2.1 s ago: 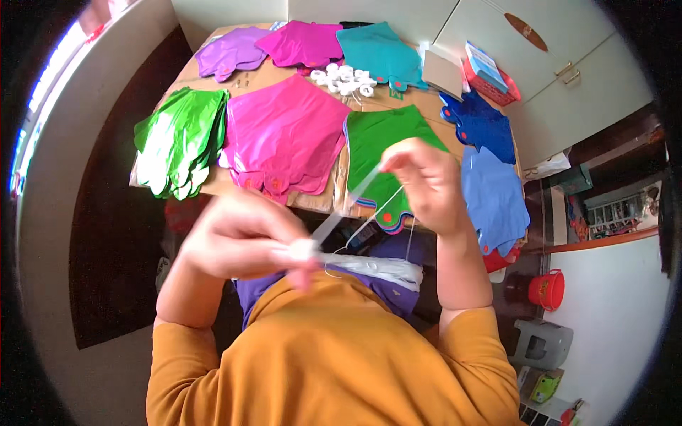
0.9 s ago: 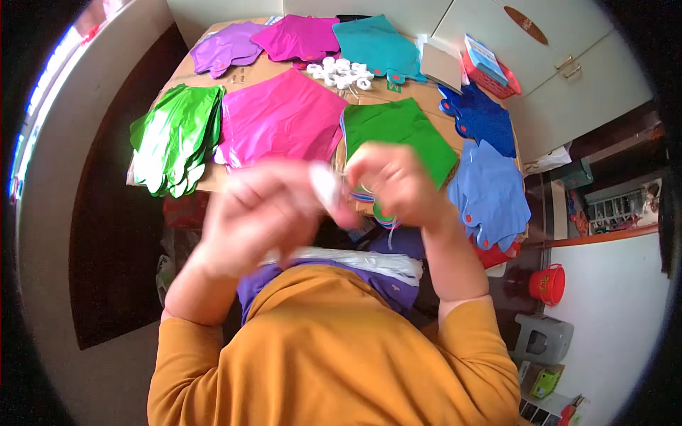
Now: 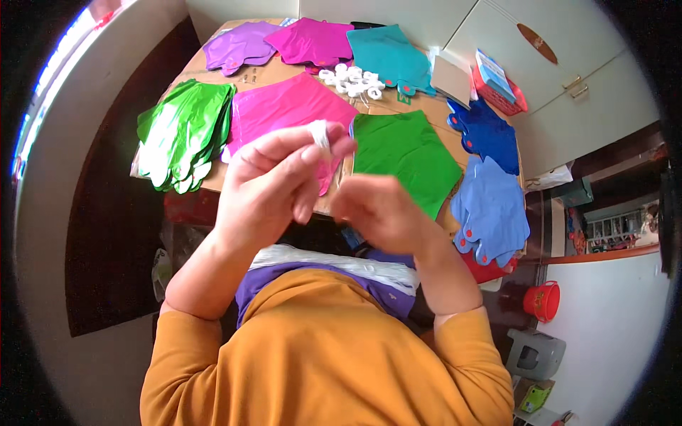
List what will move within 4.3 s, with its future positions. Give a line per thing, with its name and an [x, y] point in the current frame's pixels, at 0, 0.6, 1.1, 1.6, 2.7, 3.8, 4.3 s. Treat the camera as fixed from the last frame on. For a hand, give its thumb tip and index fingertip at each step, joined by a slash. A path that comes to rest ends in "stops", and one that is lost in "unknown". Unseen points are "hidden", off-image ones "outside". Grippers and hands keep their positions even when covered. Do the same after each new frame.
white ribbon coil: [320, 136] [339, 154] [343, 169] [348, 197] hidden hidden hidden
left hand: [308, 140]/[333, 126] [329, 166]/[354, 152] [332, 166]/[349, 172] [341, 191]/[344, 207] [276, 250]/[276, 243] [290, 263]/[290, 259] [324, 256]/[321, 252]
right hand: [335, 210]/[343, 213] [352, 166]/[359, 169] [349, 187]/[349, 187] [345, 216]/[354, 189] [397, 185]/[402, 184] [333, 256]/[335, 255] [328, 250]/[333, 249]

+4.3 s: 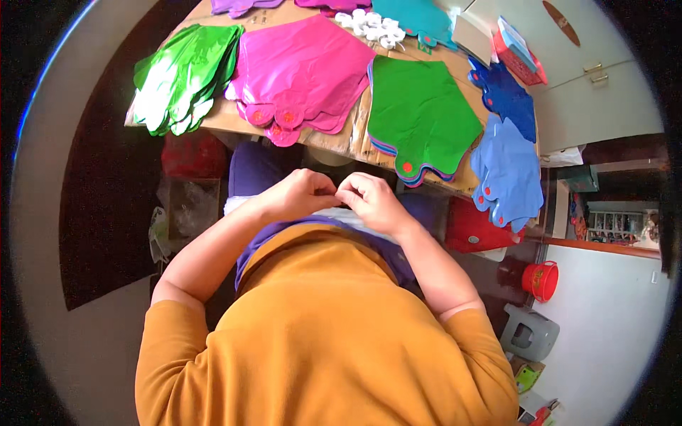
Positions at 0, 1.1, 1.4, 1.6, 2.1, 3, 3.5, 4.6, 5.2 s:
white ribbon coil: hidden [421, 119] [415, 139] [282, 83] [338, 96] [341, 73] [362, 128] [380, 82] [398, 79]
left hand: [334, 202]/[331, 198] [378, 44]/[450, 51] [377, 170]/[413, 152] [223, 21]/[274, 23] [322, 95]/[339, 86] [315, 94]/[329, 87] [330, 150]/[341, 137] [348, 107]/[365, 96] [369, 100]/[388, 93]
right hand: [340, 194]/[345, 195] [457, 107]/[451, 103] [485, 97]/[481, 106] [385, 153]/[384, 154] [385, 108]/[385, 116] [453, 79]/[454, 86] [493, 75]/[493, 82] [468, 67]/[455, 76] [433, 112]/[431, 125]

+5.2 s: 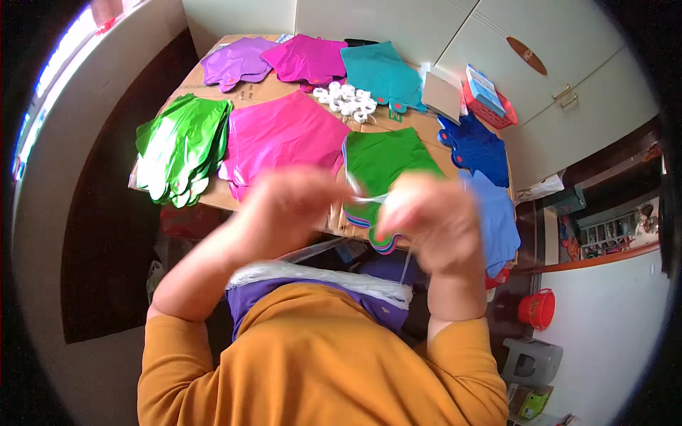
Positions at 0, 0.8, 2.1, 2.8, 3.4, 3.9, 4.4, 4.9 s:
white ribbon coil: [353, 186] [364, 198] [385, 237] [342, 162] [350, 176] [353, 190] [356, 227] [363, 134]
left hand: [333, 201]/[347, 195] [347, 209]/[356, 207] [364, 250]/[383, 242] [330, 168]/[355, 160] [337, 178]/[360, 169] [338, 195]/[360, 194] [346, 197]/[353, 234] [263, 149]/[279, 153]
right hand: [375, 218]/[377, 224] [364, 242]/[361, 249] [384, 176]/[382, 185] [352, 210]/[353, 214] [357, 192]/[357, 192] [365, 211]/[373, 207] [353, 244]/[361, 219] [372, 133]/[374, 135]

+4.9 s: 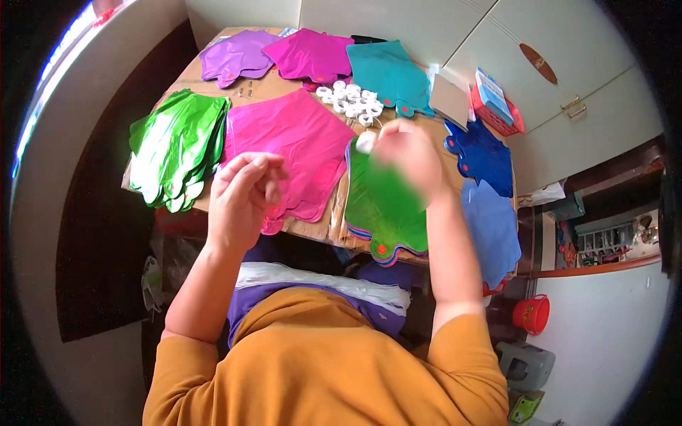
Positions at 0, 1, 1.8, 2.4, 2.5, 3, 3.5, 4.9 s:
left hand: [258, 159]/[276, 164] [279, 271]/[279, 269] [298, 277]/[298, 273] [313, 269]/[313, 267] [311, 266]/[309, 266] [299, 272]/[298, 269] [300, 269]/[301, 265] [324, 274]/[316, 270]
right hand: [376, 141]/[379, 143] [341, 294]/[344, 290] [328, 273]/[329, 269] [335, 269]/[336, 267] [337, 269]/[337, 265] [322, 276]/[324, 272] stops

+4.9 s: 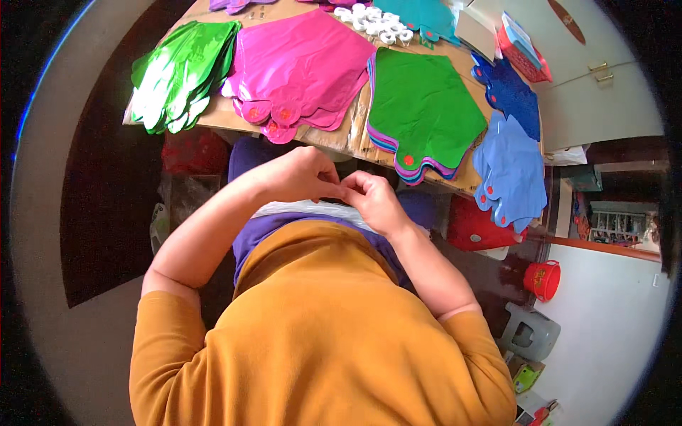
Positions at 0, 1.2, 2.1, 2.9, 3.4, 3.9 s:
white ribbon coil: hidden outside hidden [429, 154] [395, 80] outside
left hand: [341, 192]/[332, 189] outside outside [385, 153]/[411, 149] [367, 93]/[380, 88] outside
right hand: [338, 192]/[339, 192] [418, 105]/[408, 107] [400, 112]/[391, 132] [454, 24]/[449, 37] [441, 71]/[441, 81] [368, 120]/[372, 131]

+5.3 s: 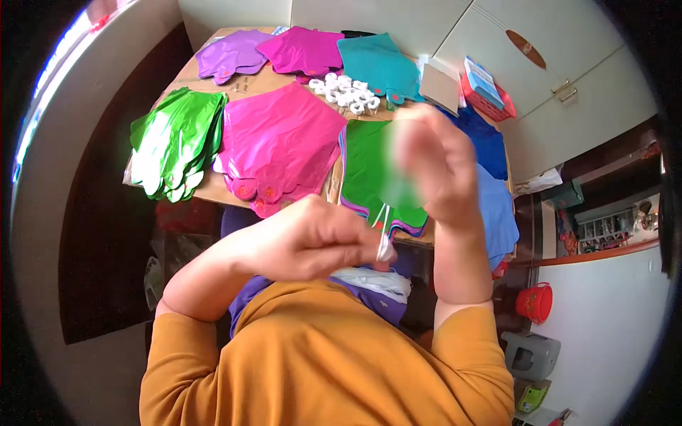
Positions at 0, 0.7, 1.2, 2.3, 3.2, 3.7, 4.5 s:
white ribbon coil: [384, 248] [352, 184] [338, 148] [346, 214] [334, 205] [387, 105] [382, 107]
left hand: [368, 255]/[379, 255] [333, 199]/[360, 190] [329, 157]/[346, 148] [335, 214]/[357, 216] [303, 169]/[316, 167] [292, 207]/[300, 209] [283, 258]/[283, 254]
right hand: [408, 133]/[394, 152] [357, 153]/[357, 163] [358, 153]/[357, 159] [350, 202]/[353, 200] [344, 200]/[349, 192] [389, 99]/[391, 103] [330, 269]/[333, 263]

